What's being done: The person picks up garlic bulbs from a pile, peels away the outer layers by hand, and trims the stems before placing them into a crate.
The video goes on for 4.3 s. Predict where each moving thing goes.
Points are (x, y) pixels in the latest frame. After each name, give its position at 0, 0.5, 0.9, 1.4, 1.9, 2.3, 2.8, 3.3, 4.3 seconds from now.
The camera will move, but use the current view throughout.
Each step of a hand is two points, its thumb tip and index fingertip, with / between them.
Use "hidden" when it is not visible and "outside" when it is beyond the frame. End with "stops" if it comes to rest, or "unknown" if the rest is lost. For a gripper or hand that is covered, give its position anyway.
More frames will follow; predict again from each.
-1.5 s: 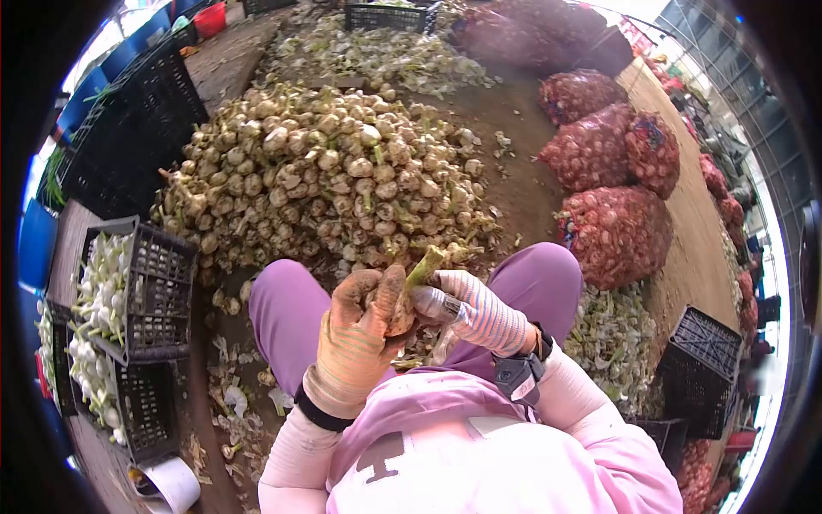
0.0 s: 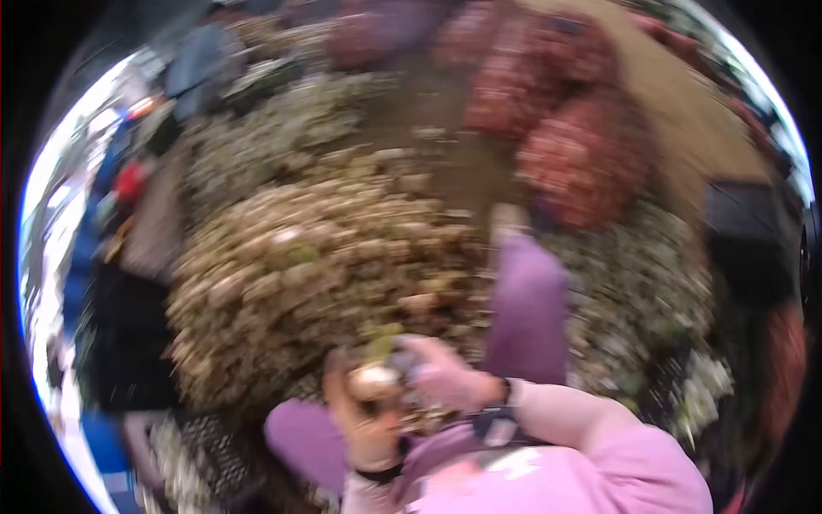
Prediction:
garlic bulb with stem: (374, 378) (335, 382) (334, 415) (295, 416) (334, 403) (340, 400) (328, 400) (355, 416) hidden
left hand: (386, 390)/(344, 354) (321, 395)/(325, 365) (296, 406)/(323, 376) (266, 411)/(283, 385) (301, 398)/(324, 372) (312, 402)/(333, 378) (306, 402)/(323, 379) (354, 412)/(351, 382) (318, 313)/(301, 302)
right hand: (394, 378)/(376, 365) (365, 380)/(352, 377) (370, 352)/(356, 348) (372, 417)/(338, 372) (349, 361)/(334, 353) (349, 400)/(333, 383) (334, 400)/(331, 380) (349, 378)/(339, 369) (376, 354)/(363, 337)

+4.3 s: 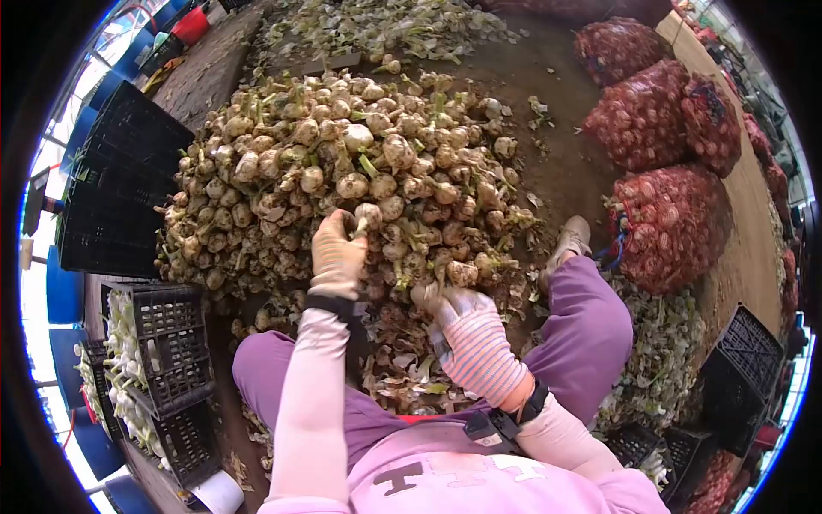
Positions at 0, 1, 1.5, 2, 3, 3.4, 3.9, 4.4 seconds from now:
garlic bulb with stem: (367, 217) (393, 370) (382, 364) (392, 374) hidden hidden hidden hidden
garlic bulb with stem: hidden hidden hidden hidden hidden (411, 306) (408, 365) (394, 375)
left hand: (363, 238)/(348, 217) (409, 381)/(395, 342) (350, 333)/(386, 315) (342, 351)/(362, 338) (387, 269)/(369, 261) (408, 309)/(401, 295) (420, 381)/(406, 339) (419, 400)/(403, 340)
right hand: (429, 331)/(424, 305) (427, 367)/(410, 363) (419, 355)/(399, 336) (405, 363)/(399, 351) (436, 378)/(432, 365) (426, 334)/(437, 314) (426, 347)/(411, 363) (426, 365)/(404, 363)

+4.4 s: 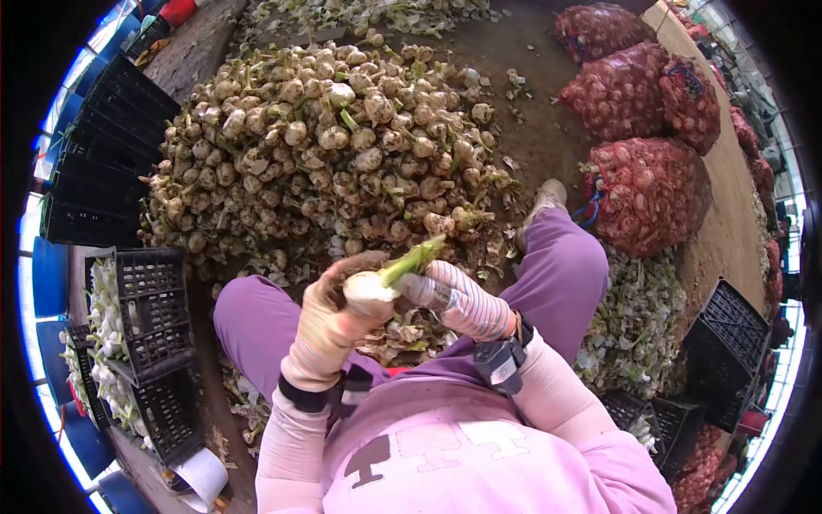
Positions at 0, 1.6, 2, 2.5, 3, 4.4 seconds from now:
garlic bulb with stem: (370, 290) (298, 257) hidden hidden hidden hidden
garlic bulb with stem: hidden hidden hidden (387, 266) (394, 285) (361, 290)
left hand: (395, 311)/(379, 255) (240, 263)/(255, 254) (223, 244)/(231, 235) (391, 260)/(381, 249) (415, 305)/(377, 255) (326, 267)/(386, 253)
right hand: (402, 278)/(381, 282) (409, 289)/(400, 277) (434, 315)/(429, 302) (430, 277)/(428, 255) (417, 251)/(395, 281) (410, 276)/(391, 267)

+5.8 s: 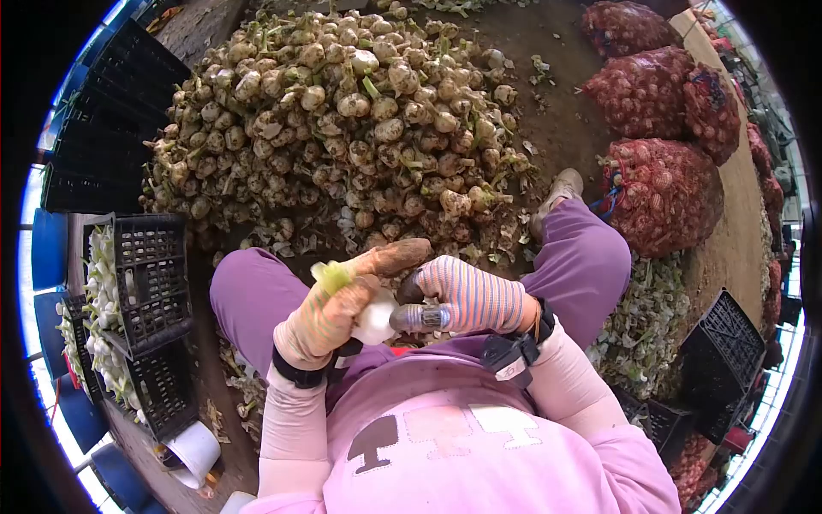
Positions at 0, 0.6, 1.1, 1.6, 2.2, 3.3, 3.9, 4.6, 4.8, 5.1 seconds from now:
garlic bulb with stem: (372, 317) (324, 294) (319, 259) (333, 272) (97, 393) hidden hidden hidden hidden hidden
garlic bulb with stem: hidden hidden hidden hidden hidden (416, 204) (419, 266) (396, 257) (373, 264) (379, 248)
left hand: (370, 285)/(416, 248) (278, 243)/(328, 204) (271, 228)/(307, 209) (284, 247)/(326, 224) (96, 380)/(96, 362) (428, 224)/(414, 174) (423, 285)/(426, 230) (423, 271)/(376, 214) (372, 267)/(372, 211) (370, 238)/(384, 219)
right hand: (397, 324)/(418, 318) (387, 270)/(381, 221) (368, 255)/(357, 268) (350, 276)/(358, 301) (363, 302)/(375, 315) (468, 215)/(441, 233) (438, 236)/(422, 264) (414, 246)/(396, 242) (414, 268)/(398, 257) (420, 270)/(403, 261)

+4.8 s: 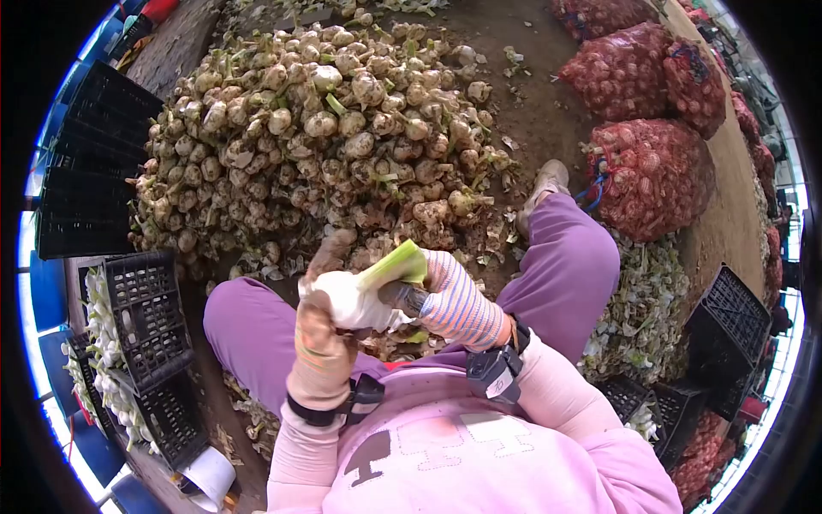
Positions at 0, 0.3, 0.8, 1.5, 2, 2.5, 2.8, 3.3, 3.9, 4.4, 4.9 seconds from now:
garlic bulb with stem: (342, 298) (348, 279) (329, 296) (353, 317) (341, 315) (338, 295) (311, 296) (110, 388) hidden hidden hidden
garlic bulb with stem: hidden hidden hidden hidden hidden hidden hidden hidden hidden (374, 284) (377, 309)
left hand: (335, 305)/(336, 243) (334, 274)/(353, 246) (321, 312)/(332, 262) (366, 338)/(354, 279) (313, 293)/(349, 252) (314, 312)/(316, 277) (298, 324)/(293, 297) (122, 397)/(115, 374) (368, 258)/(356, 240) (392, 299)/(371, 244) (383, 323)/(374, 287)
right hand: (383, 297)/(368, 286) (390, 298)/(373, 290) (388, 288)/(386, 247) (376, 339)/(380, 317) (385, 280)/(379, 266) (396, 241)/(378, 237) (345, 288)/(339, 259) (416, 243)/(403, 221) (426, 243)/(429, 229) (393, 256)/(386, 288) (390, 287)/(377, 297)

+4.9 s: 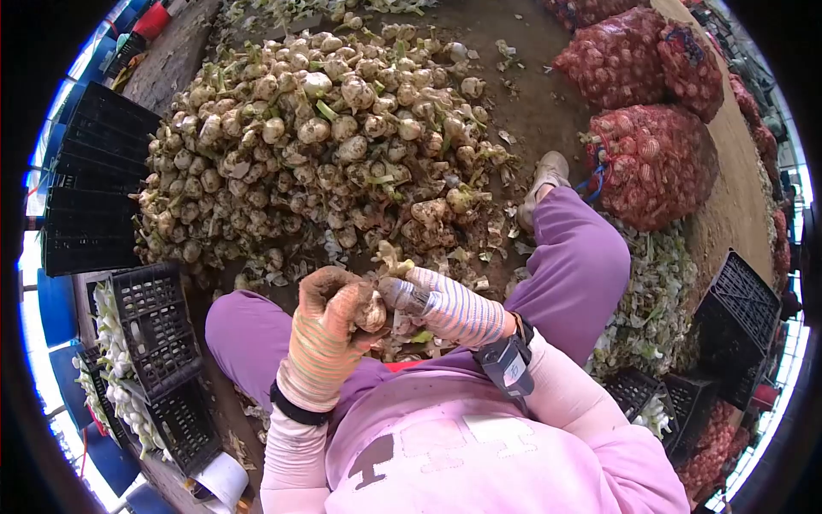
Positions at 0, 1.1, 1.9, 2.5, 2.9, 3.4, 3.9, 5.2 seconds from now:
garlic bulb with stem: (370, 310) (343, 308) (347, 327) (338, 320) (332, 291) (331, 304) (331, 294) (325, 307)
left hand: (378, 323)/(364, 288) (346, 319)/(337, 263) (379, 355)/(357, 293) (342, 347)/(339, 277) (314, 291)/(325, 259) (342, 301)/(318, 273) (320, 311)/(313, 276) (315, 323)/(316, 299)
right hand: (381, 287)/(370, 298) (391, 265)/(373, 263) (376, 326)/(376, 316) (369, 309)/(362, 287) (364, 300)/(352, 263) (352, 336)/(368, 299) (365, 294)/(350, 260) (341, 307)/(335, 276)

